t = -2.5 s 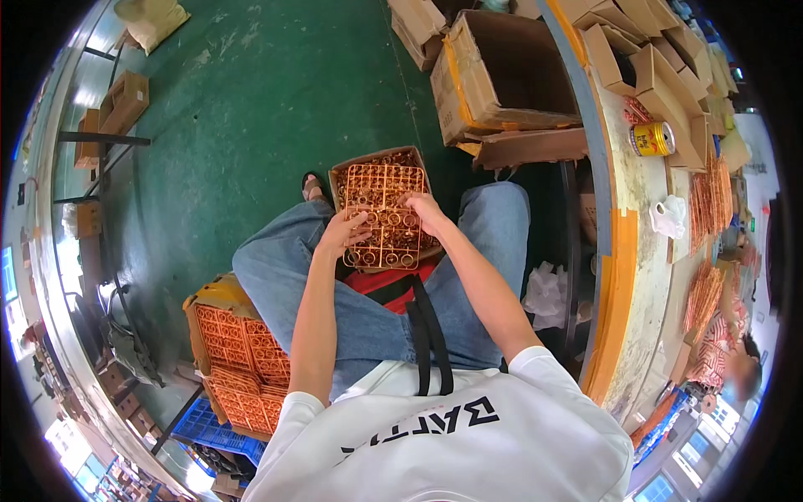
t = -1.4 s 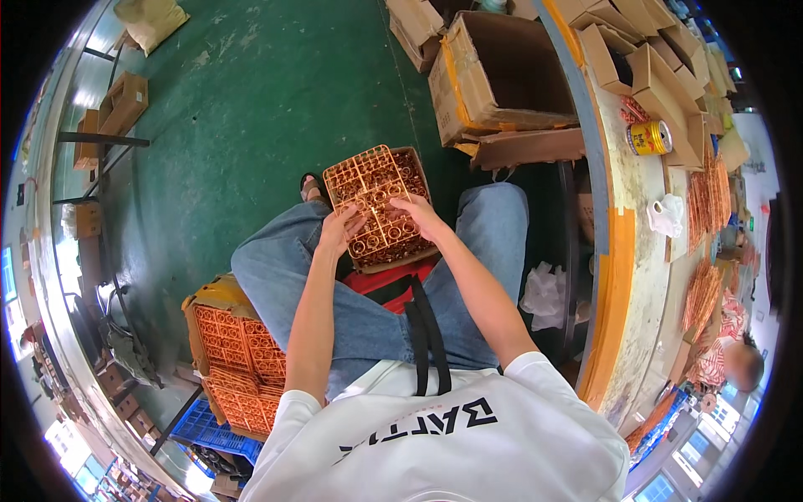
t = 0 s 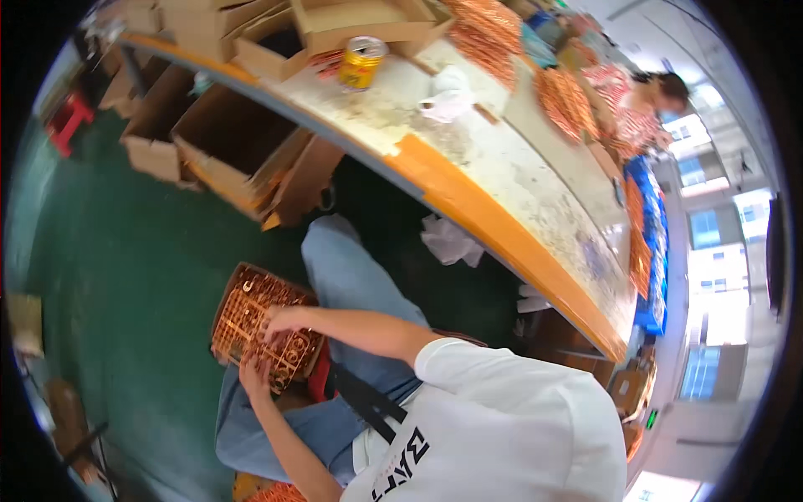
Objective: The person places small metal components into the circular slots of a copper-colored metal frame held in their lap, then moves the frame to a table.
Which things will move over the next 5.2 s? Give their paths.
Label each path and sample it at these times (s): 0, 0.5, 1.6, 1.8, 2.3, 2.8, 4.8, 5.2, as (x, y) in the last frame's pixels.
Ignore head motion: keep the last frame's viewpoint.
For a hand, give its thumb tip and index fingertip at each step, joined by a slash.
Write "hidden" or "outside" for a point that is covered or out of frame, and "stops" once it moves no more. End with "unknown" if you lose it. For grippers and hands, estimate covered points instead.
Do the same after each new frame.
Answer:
left hand: (252, 358)/(249, 352) (240, 351)/(251, 345) (267, 355)/(250, 355) (267, 353)/(253, 351) (250, 356)/(247, 353) (236, 362)/(244, 358) (354, 260)/(350, 269) (436, 278)/(433, 281)
right hand: (261, 341)/(257, 337) (271, 329)/(265, 325) (273, 332)/(273, 324) (279, 332)/(276, 320) (271, 331)/(265, 319) (251, 314)/(248, 307) (624, 277)/(637, 278) (658, 292)/(658, 297)

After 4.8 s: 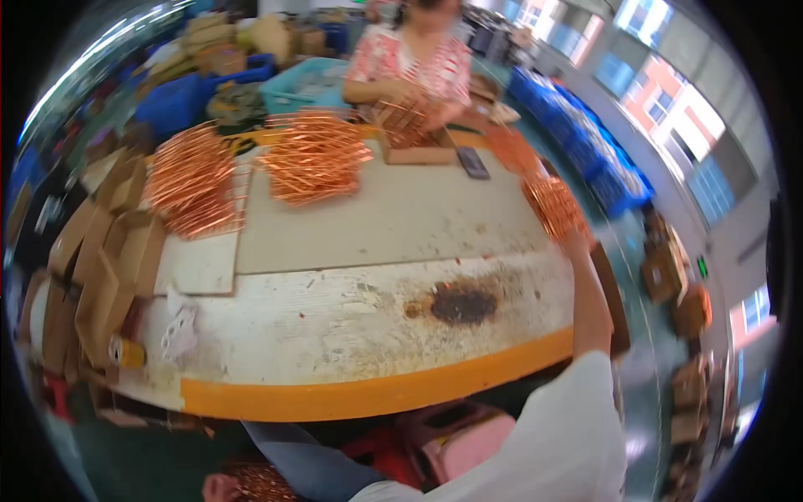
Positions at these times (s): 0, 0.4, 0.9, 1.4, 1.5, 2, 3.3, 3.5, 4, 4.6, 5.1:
copper-colored ring frame: hidden (581, 217) (343, 390) (307, 357) (274, 372) outside outside outside outside stops
copper-colored ring frame: hidden (576, 219) (339, 363) (307, 320) (306, 326) (300, 354) stops
left hand: (226, 482)/(233, 482) (268, 478)/(271, 477) (297, 408)/(303, 385) (253, 358)/(241, 342) (243, 402)/(237, 375) outside outside outside outside outside outside
right hand: (554, 236)/(571, 221) (601, 230)/(606, 231) (394, 371)/(385, 358) (341, 348)/(357, 299) (315, 383)/(316, 336) outside outside outside outside (256, 497)/outside (256, 493)/(258, 496)

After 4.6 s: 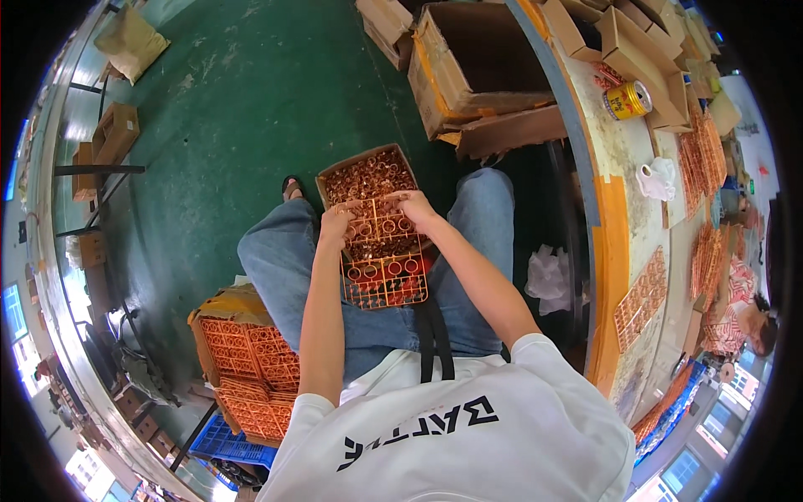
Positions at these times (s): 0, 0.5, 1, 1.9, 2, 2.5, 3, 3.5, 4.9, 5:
copper-colored ring frame: (381, 251) (381, 250) (378, 241) (372, 239) (371, 231) (375, 215) (378, 208) (371, 201) (405, 175) hidden
left hand: (355, 213)/(359, 205) (358, 215)/(353, 213) (359, 219)/(355, 218) (351, 218)/(343, 215) (354, 219)/(350, 217) (355, 216)/(355, 219) (362, 215)/(357, 213) (355, 209)/(355, 211) (326, 189)/(339, 186) (334, 210)/(346, 209)
right hand: (396, 204)/(383, 200) (395, 200)/(388, 201) (386, 208)/(384, 206) (388, 210)/(383, 207) (390, 205)/(386, 201) (384, 190)/(382, 188) (390, 213)/(388, 210) (386, 203)/(384, 208) (463, 192)/(454, 189) (691, 279)/(690, 268)

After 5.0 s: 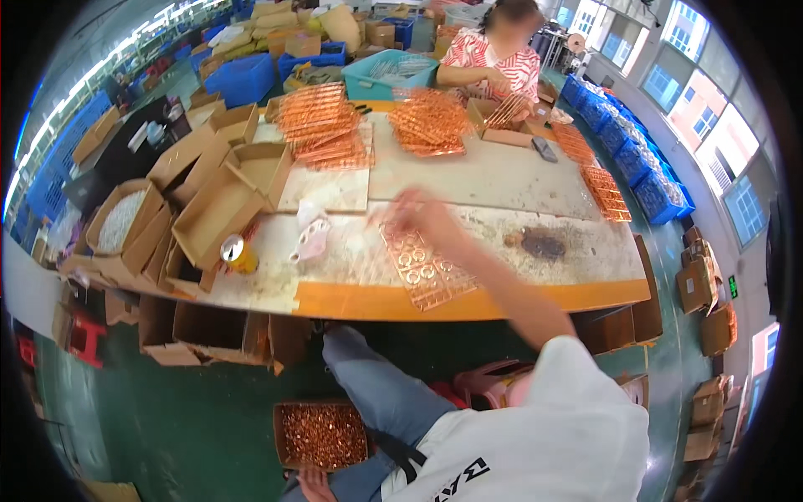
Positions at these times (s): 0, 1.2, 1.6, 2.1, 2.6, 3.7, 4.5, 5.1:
copper-colored ring frame: hidden (607, 193) (627, 231) (290, 413) (289, 448) (293, 445) (301, 445) (301, 452)
left hand: (294, 476)/(300, 465) (265, 421)/(268, 422) (427, 331)/(419, 318) (319, 435)/(303, 427) (300, 462)/(297, 463) (314, 456)/(309, 464) (319, 457)/(311, 459) (302, 465)/(302, 460)
right hand: (399, 214)/(392, 210) (605, 212)/(614, 210) (617, 238)/(617, 224) (334, 391)/(325, 366) (297, 437)/(299, 434) (313, 434)/(312, 431) (315, 440)/(317, 441) (329, 436)/(329, 441)

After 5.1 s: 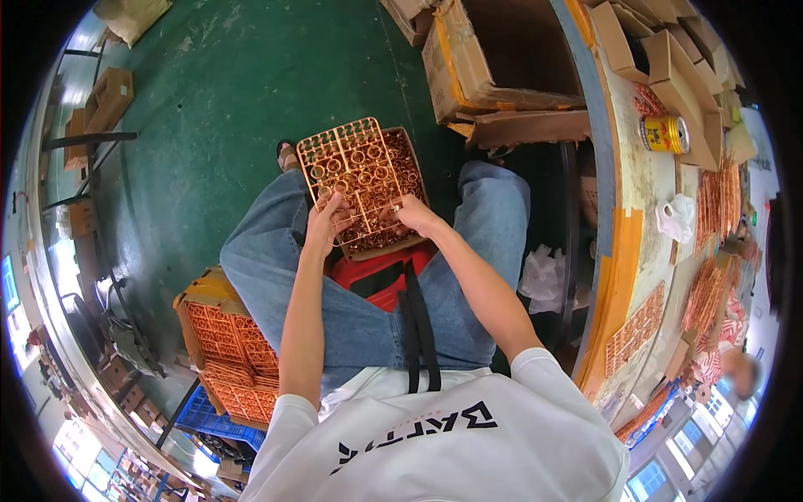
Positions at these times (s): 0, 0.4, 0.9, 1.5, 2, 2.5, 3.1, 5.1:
copper-colored ring frame: (354, 186) (347, 186) (335, 183) (350, 181) (329, 184) (335, 196) (348, 184) (363, 215)
left hand: (337, 195)/(340, 191) (333, 199)/(329, 188) (327, 194)/(323, 193) (336, 192)/(327, 189) (311, 194)/(303, 192) (320, 200)/(307, 196) (333, 193)/(324, 189) (329, 197)/(333, 190)
right hand: (390, 218)/(382, 218) (389, 209)/(374, 198) (446, 164)/(445, 158) (456, 184)/(457, 183) (450, 196)/(458, 184) (455, 154)/(468, 143) (453, 174)/(458, 170) (379, 212)/(374, 206)

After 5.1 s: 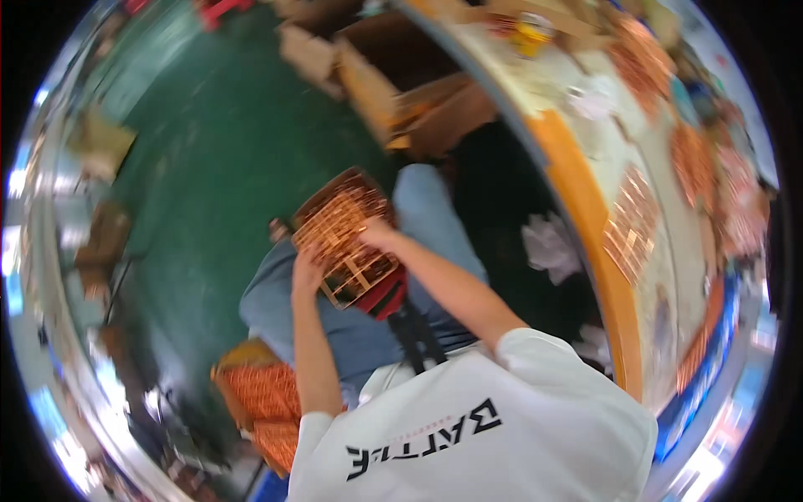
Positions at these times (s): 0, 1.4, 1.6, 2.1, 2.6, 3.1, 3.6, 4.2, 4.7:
copper-colored ring frame: (631, 223) (631, 223) (631, 223) (631, 223) (631, 223) (631, 223) (630, 225) (350, 235) (336, 235)
copper-colored ring frame: (344, 248) (344, 255) (339, 260) (329, 253) (613, 48) (701, 147) hidden hidden hidden
left hand: (309, 244)/(313, 238) (323, 250)/(319, 244) (318, 257)/(315, 248) (284, 243)/(293, 235) (379, 198)/(392, 195) (317, 248)/(318, 248) (583, 211)/(573, 195) (336, 269)/(316, 247) (329, 252)/(317, 252)
right hand: (356, 241)/(351, 239) (339, 228)/(344, 229) (343, 240)/(343, 238) (336, 232)/(344, 226) (636, 121)/(627, 113) (672, 127)/(694, 127) (631, 245)/(640, 245) (383, 244)/(379, 226) (344, 231)/(348, 229)

